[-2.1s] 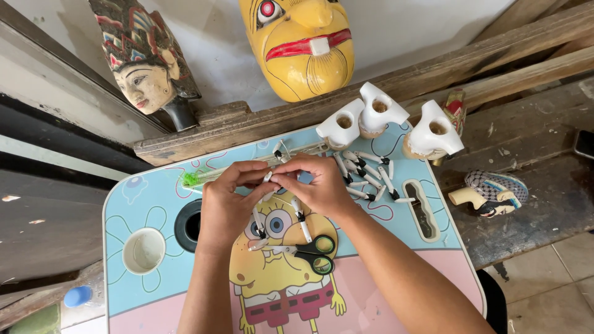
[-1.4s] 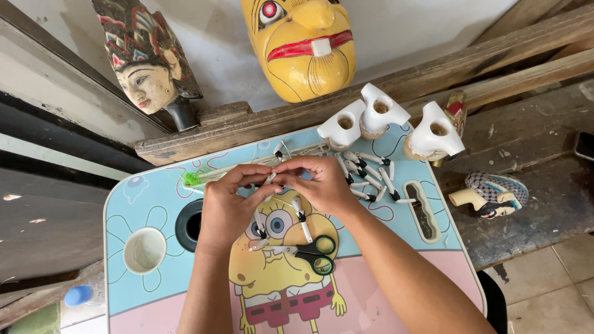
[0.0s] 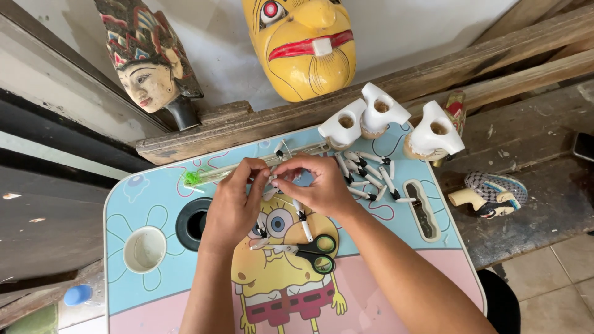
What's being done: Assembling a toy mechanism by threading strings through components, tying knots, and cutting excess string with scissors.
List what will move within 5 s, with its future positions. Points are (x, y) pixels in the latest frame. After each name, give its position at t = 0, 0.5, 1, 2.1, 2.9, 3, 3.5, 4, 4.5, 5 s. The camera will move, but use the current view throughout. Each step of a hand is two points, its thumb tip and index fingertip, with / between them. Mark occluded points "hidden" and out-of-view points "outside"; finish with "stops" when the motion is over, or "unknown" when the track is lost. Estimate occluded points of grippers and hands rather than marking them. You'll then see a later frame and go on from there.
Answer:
white jointed puppet arm with black band: (370, 195) (370, 195) (370, 195) (352, 190) (321, 191) (304, 193) (270, 187) (277, 181) stops
left hand: (264, 171)/(266, 175) (254, 167)/(257, 171) (255, 165)/(259, 169) (258, 167)/(260, 170) (258, 168)/(260, 171) (258, 169)/(262, 172) (263, 171)/(266, 173) (264, 173)/(271, 170) (266, 174)/(271, 169) (278, 182)/(274, 173)
right hand: (275, 183)/(273, 173) (287, 174)/(278, 172) (288, 179)/(277, 183) (365, 194)/(364, 186) (326, 203)/(326, 194) (309, 202)/(305, 197) (270, 190)/(268, 183) (274, 185)/(274, 174) (271, 188)/(272, 175) (270, 189)/(274, 179)

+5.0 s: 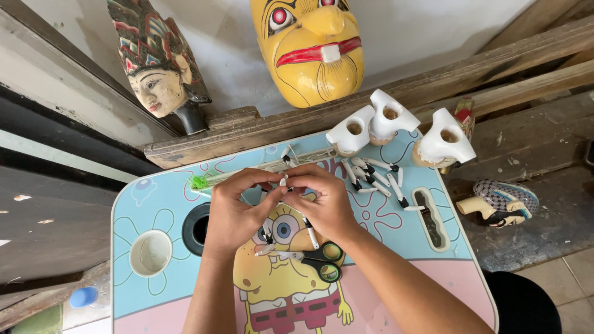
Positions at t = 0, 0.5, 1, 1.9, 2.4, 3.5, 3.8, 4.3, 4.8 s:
white jointed puppet arm with black band: (284, 187) (284, 194) (285, 195) (288, 202) (289, 201) (297, 199) stops
right hand: (276, 195)/(280, 185) (289, 187)/(279, 183) (289, 187)/(284, 171) (286, 186)/(283, 175) (285, 183)/(282, 173) (292, 179)/(293, 173) (291, 182)/(292, 177) stops

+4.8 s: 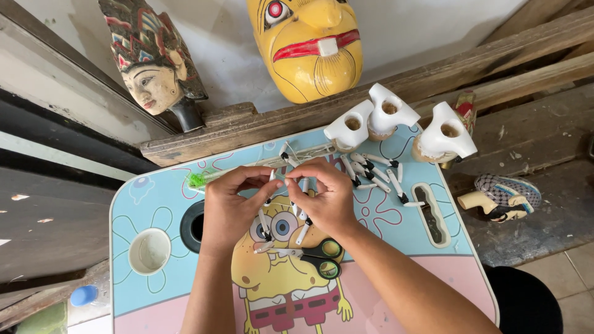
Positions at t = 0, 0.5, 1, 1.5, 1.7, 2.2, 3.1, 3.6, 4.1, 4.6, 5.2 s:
white jointed puppet arm with black band: (270, 189) (271, 189) (273, 185) (272, 189) (274, 189) (276, 188) (263, 192) (273, 180) (278, 179) (280, 184) (277, 186)
white jointed puppet arm with black band: (293, 200) (294, 201) (293, 202) (289, 197) (287, 197) (290, 199) (283, 181) (287, 197) (285, 193) (285, 193) (283, 180)
left hand: (280, 183)/(271, 171) (279, 183)/(272, 172) (283, 187)/(277, 172) (274, 176)/(280, 171) (276, 177)/(280, 172) (273, 178)/(274, 175) (269, 174)/(271, 175) (275, 180)/(272, 162) (274, 178)/(281, 173) stops

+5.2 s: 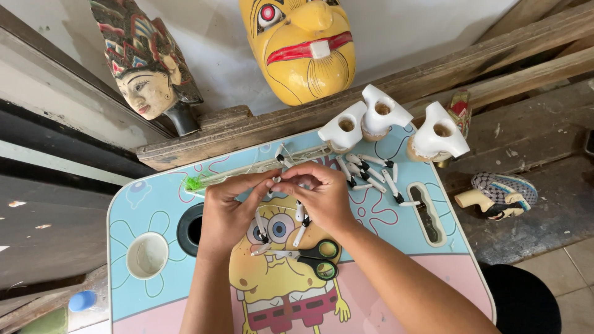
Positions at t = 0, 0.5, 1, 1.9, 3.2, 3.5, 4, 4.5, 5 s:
black spool of white string: (190, 231) (190, 231) (190, 231) (190, 231) (190, 231) (190, 231) (190, 231) (210, 226) (232, 200)
white jointed puppet arm with black band: (278, 182) (276, 180) (275, 184) (282, 197) (291, 193) stops
left hand: (272, 183)/(279, 173) (271, 181)/(275, 171) (266, 177)/(268, 172) (269, 178)/(267, 176) (239, 179)/(253, 171) (229, 178)/(241, 173) (228, 185)/(241, 182) (236, 247)/(201, 189) (233, 215)/(215, 158)
right hand: (273, 187)/(279, 175) (275, 187)/(277, 174) (277, 184)/(279, 172) (279, 177)/(279, 170) (310, 168)/(293, 156) (312, 168)/(296, 165) (309, 170)/(294, 168) stops

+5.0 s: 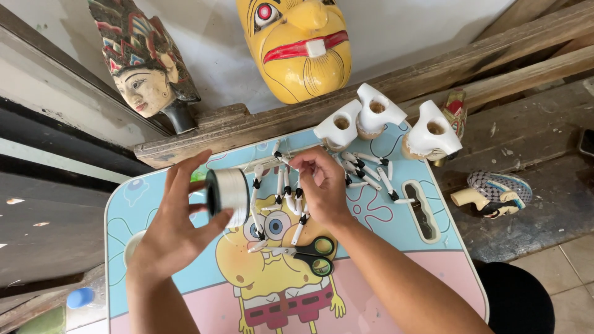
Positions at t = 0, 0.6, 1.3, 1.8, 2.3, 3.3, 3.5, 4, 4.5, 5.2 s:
black spool of white string: (228, 197) (243, 190) (205, 200) (233, 188) (240, 186) (240, 196) (239, 197) (242, 198) (236, 194) (210, 179)
left hand: (229, 212)/(211, 155) (204, 201)/(236, 146) (171, 200)/(206, 156) (216, 205)/(224, 159) (259, 205)/(241, 165) (228, 222)/(235, 171) (226, 221)/(235, 172) (230, 221)/(239, 174) (228, 217)/(229, 171) (218, 193)/(193, 158)
right hand: (303, 171)/(292, 166) (271, 194)/(269, 174) (300, 159)/(293, 152) (317, 159)/(312, 161) (312, 168)/(301, 165) (296, 176)/(288, 155) (293, 176)/(283, 158) (273, 186)/(262, 173) (286, 189)/(284, 191) (310, 169)/(306, 159)

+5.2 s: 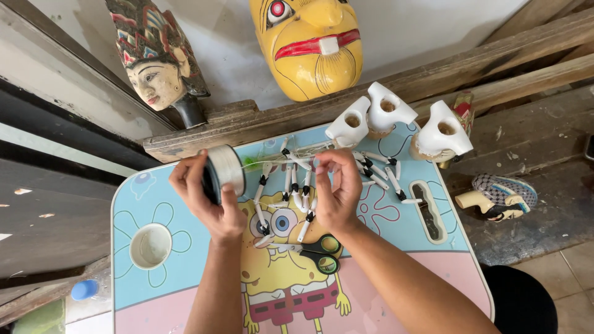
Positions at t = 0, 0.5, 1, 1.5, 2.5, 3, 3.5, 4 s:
black spool of white string: (223, 173) (236, 177) (232, 175) (235, 176) (234, 176) (236, 176) stops
black and green scissors: (312, 250) (312, 250) (312, 250) (312, 250) (309, 249) (293, 196) (294, 198) (289, 192)
left hand: (229, 188)/(204, 153) (251, 188)/(227, 154) (245, 185)/(222, 153) (249, 185)/(228, 153) (243, 184)/(226, 152) (250, 184)/(229, 152) (253, 186)/(234, 155) (257, 189)/(240, 156)
right hand: (320, 166)/(317, 156) (315, 172)/(304, 162) (306, 184)/(290, 153) (291, 200)/(287, 208) (337, 257)/(316, 256) (311, 217)/(296, 210) (297, 212)/(294, 221) (293, 205)/(291, 215)

